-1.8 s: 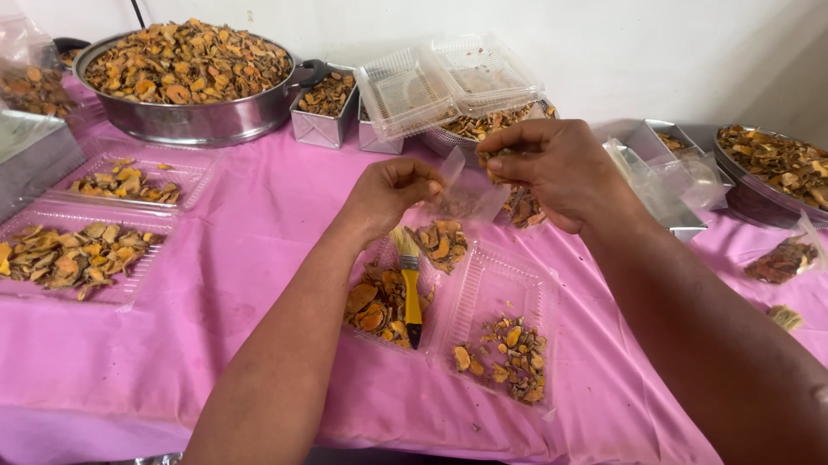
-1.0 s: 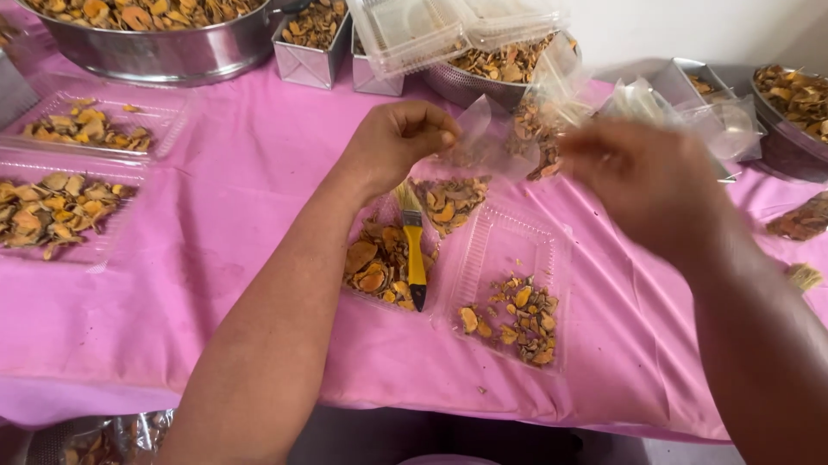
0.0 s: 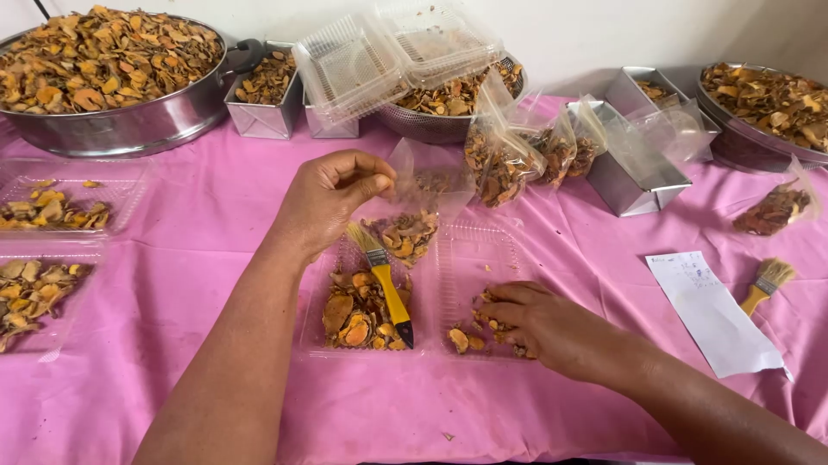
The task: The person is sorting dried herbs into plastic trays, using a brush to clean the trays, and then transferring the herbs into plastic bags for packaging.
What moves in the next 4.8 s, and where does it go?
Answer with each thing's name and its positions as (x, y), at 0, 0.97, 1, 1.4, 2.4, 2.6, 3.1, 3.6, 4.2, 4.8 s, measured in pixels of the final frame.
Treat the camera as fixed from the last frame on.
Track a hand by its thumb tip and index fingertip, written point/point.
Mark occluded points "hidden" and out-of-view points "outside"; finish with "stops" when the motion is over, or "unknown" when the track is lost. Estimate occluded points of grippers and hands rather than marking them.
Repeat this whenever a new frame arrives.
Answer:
small clear zip bag of dried herbs: (417, 213) (416, 207) (415, 208) (419, 223) (424, 197) (417, 205) (421, 210) (424, 204) (425, 195) (424, 195)
handful of dried turmeric pieces: (494, 314) (511, 146) (512, 132) (415, 114) hidden hidden hidden hidden hidden hidden
small oblong turmeric piece: hidden (578, 343) (578, 343) (576, 342) (571, 340) (566, 341) (425, 123) hidden hidden hidden
pinch of dried turmeric bits: hidden hidden hidden hidden (493, 324) (493, 324) (493, 324) (493, 324) (468, 317) (478, 337)
left hand: (389, 181)/(394, 172) (404, 175)/(413, 167) (405, 175)/(414, 168) (417, 186)/(424, 179) (398, 172)/(406, 159) (400, 176)/(407, 166) (411, 177)/(416, 173) (404, 176)/(411, 167) (405, 171)/(411, 159) (401, 169)/(408, 163)
right hand: (504, 341)/(481, 315) (519, 196)/(513, 172) (521, 183)/(517, 155) (439, 180)/(426, 174) (581, 366)/(571, 359) (588, 361)/(575, 363) (456, 176)/(450, 166) (510, 166)/(509, 152) (481, 347)/(445, 322) (494, 366)/(469, 349)

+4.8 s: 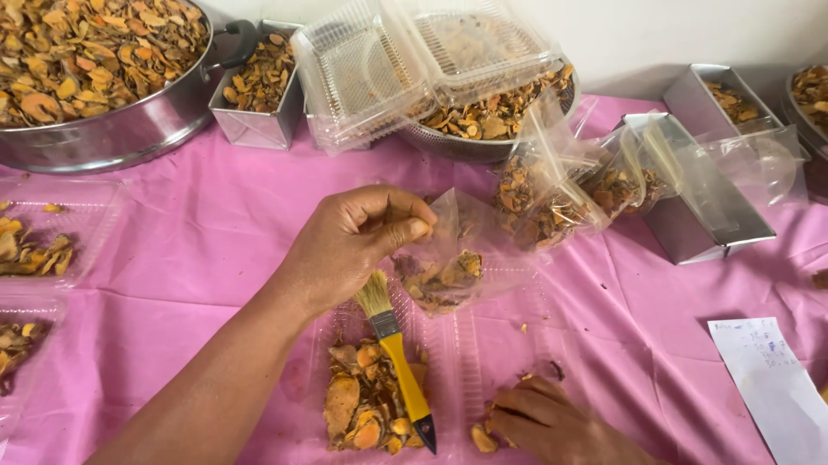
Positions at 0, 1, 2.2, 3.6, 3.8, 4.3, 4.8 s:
small clear zip bag of dried herbs: (450, 262) (440, 284) (449, 271) (457, 280) (458, 282) (464, 275) (464, 277)
left hand: (423, 227)/(432, 220) (434, 241)/(440, 235) (429, 234)/(435, 222) (449, 240)/(455, 233) stops
right hand: (520, 455)/(490, 424) (482, 250)/(459, 228) (563, 429)/(524, 423) (529, 414)/(506, 401) (498, 425)/(478, 431) (560, 396)/(512, 388) (539, 455)/(493, 408)

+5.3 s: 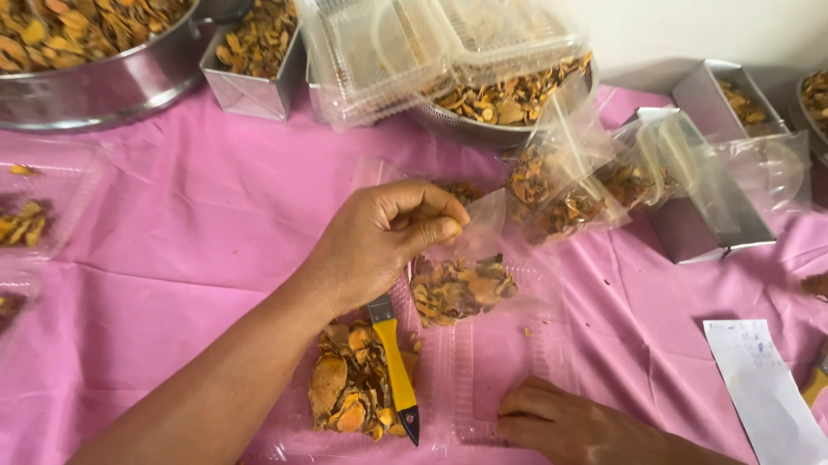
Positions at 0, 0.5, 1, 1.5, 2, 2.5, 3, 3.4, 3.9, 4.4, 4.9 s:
small clear zip bag of dried herbs: (466, 274) (467, 280) (475, 283) (478, 277) (473, 272) (470, 269) (469, 276) (474, 276) (476, 262) (472, 262) (483, 259)
left hand: (456, 229)/(465, 225) (462, 231)/(467, 230) (471, 237)/(475, 232) (457, 227)/(466, 218) (454, 229)/(467, 216) (459, 221)/(467, 215) (465, 226)/(470, 224) (460, 233)/(470, 221) (444, 221)/(457, 207) (454, 215)/(460, 205) (463, 211)/(474, 195)
right hand: (543, 458)/(492, 442) (605, 317)/(593, 275) (630, 281)/(624, 264) (545, 391)/(521, 390) outside/(521, 435) (581, 399)/(538, 423) (532, 262)/(510, 239) (574, 403)/(561, 412) (550, 427)/(549, 447) (620, 241)/(619, 222) (535, 256)/(540, 254)

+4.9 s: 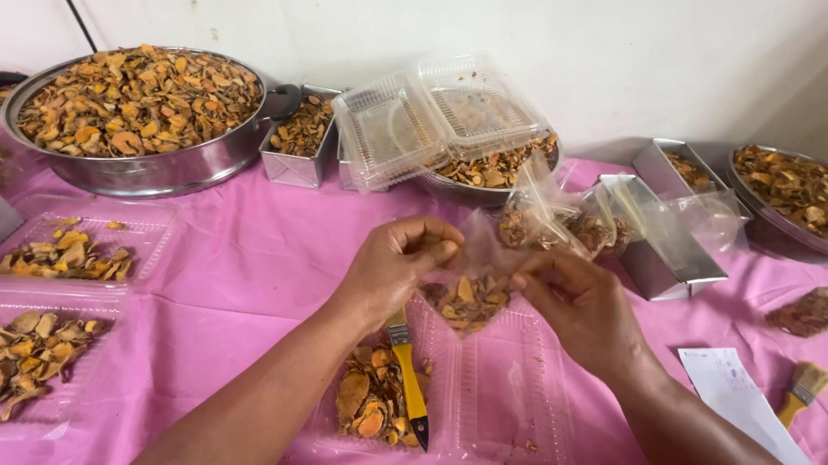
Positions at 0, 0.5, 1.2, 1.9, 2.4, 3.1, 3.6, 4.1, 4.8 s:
small clear zip bag of dried herbs: (472, 284) (572, 277) (555, 279) (554, 259) (556, 268) (537, 303) (564, 290) (559, 321) (534, 317)
left hand: (455, 249)/(463, 237) (524, 277)/(523, 253) (503, 263)/(515, 251) (508, 279)/(514, 251) (511, 268)/(526, 253) (525, 273)/(536, 263) (521, 285)/(528, 267) (534, 302)/(537, 298) (526, 296)/(524, 291)
right hand: (510, 279)/(514, 279) (593, 235)/(569, 205) (606, 254)/(607, 196) (571, 256)/(544, 252) (588, 261)/(559, 263) (529, 292)/(523, 277) (590, 267)/(545, 272) (571, 283)/(546, 287) (525, 301)/(519, 286)

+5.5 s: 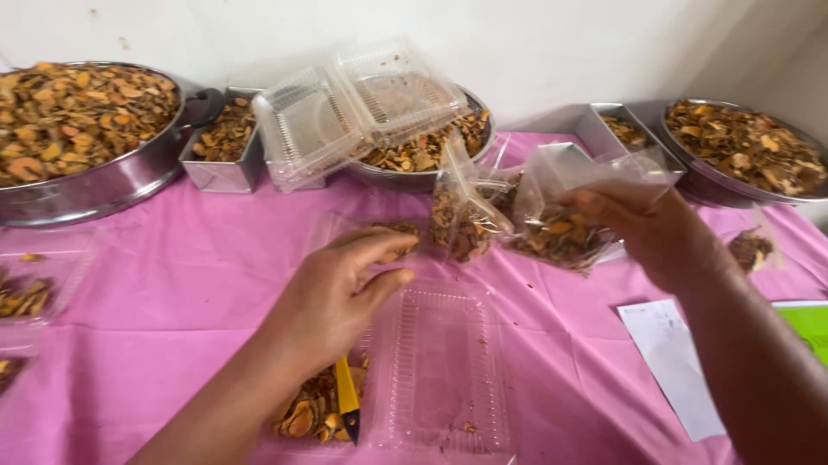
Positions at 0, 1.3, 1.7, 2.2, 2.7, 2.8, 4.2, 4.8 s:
yellow brush with black handle tip: (345, 381) (345, 381) (345, 381) (418, 363) (375, 376) (385, 371) (508, 325) (554, 340)
open clear plastic clamshell tray: (388, 368) (388, 368) (388, 368) (459, 367) (434, 379) (433, 377) (460, 367) (460, 367)
large dried turmeric slice: hidden (383, 420) (383, 420) (383, 420) (383, 420) (383, 420) hidden (394, 344)
left hand: (409, 282)/(415, 243) outside/(421, 464) (259, 370)/(264, 340) (381, 405)/(378, 347) (359, 391)/(364, 353) (362, 389)/(367, 351) (381, 397)/(385, 383) (392, 345)/(395, 334)
right hand: (586, 200)/(564, 197) (590, 209)/(622, 163) (389, 398)/(335, 382) (483, 410)/(461, 420) (455, 408)/(438, 413) (488, 388)/(436, 391) (545, 338)/(527, 313) (589, 349)/(577, 322)

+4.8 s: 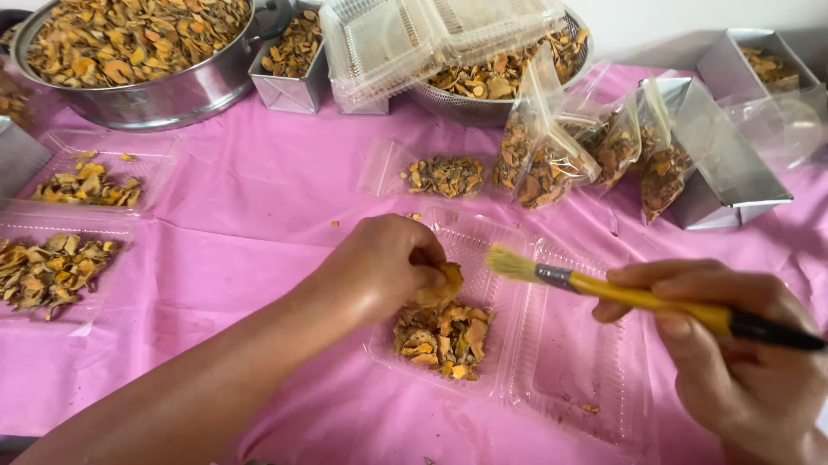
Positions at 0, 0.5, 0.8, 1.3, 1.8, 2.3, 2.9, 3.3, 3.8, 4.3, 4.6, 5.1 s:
yellow brush with black handle tip: (640, 298) (562, 301) (623, 314) (648, 284) (632, 287) (653, 318) (620, 266) (624, 259) (621, 261) (658, 301) (658, 295) (639, 285)
large dried turmeric slice: (440, 283) (451, 262) (453, 240) (474, 235) (466, 236) (466, 236) (466, 236) (466, 236) (466, 236) (466, 236) (466, 236) hidden
small dried turmeric slice: hidden hidden hidden hidden hidden (479, 278) (468, 234) hidden hidden hidden hidden hidden
small round orange turmeric slice: hidden hidden hidden hidden hidden hidden hidden hidden hidden (490, 282) (473, 263) (473, 235)
left hand: (437, 283)/(442, 273) (441, 272)/(443, 255) (452, 236)/(457, 232) (446, 272)/(456, 281) (478, 335)/(482, 334) (467, 277)/(478, 277) (459, 244)/(460, 246) (457, 261)/(458, 253) (471, 331)/(485, 318) (485, 294)/(480, 291) (471, 278)/(464, 265) (473, 248)/(476, 233)
right hand: (672, 320)/(663, 288) (584, 303)/(585, 289) (639, 315)/(634, 299) (655, 293)/(651, 277) (639, 300)/(632, 283) (692, 338)/(691, 307) (644, 262)/(630, 252) (637, 255)/(618, 255) (628, 264)/(619, 249) (675, 318)/(666, 298) (694, 317)/(678, 294) (668, 283)/(642, 272)

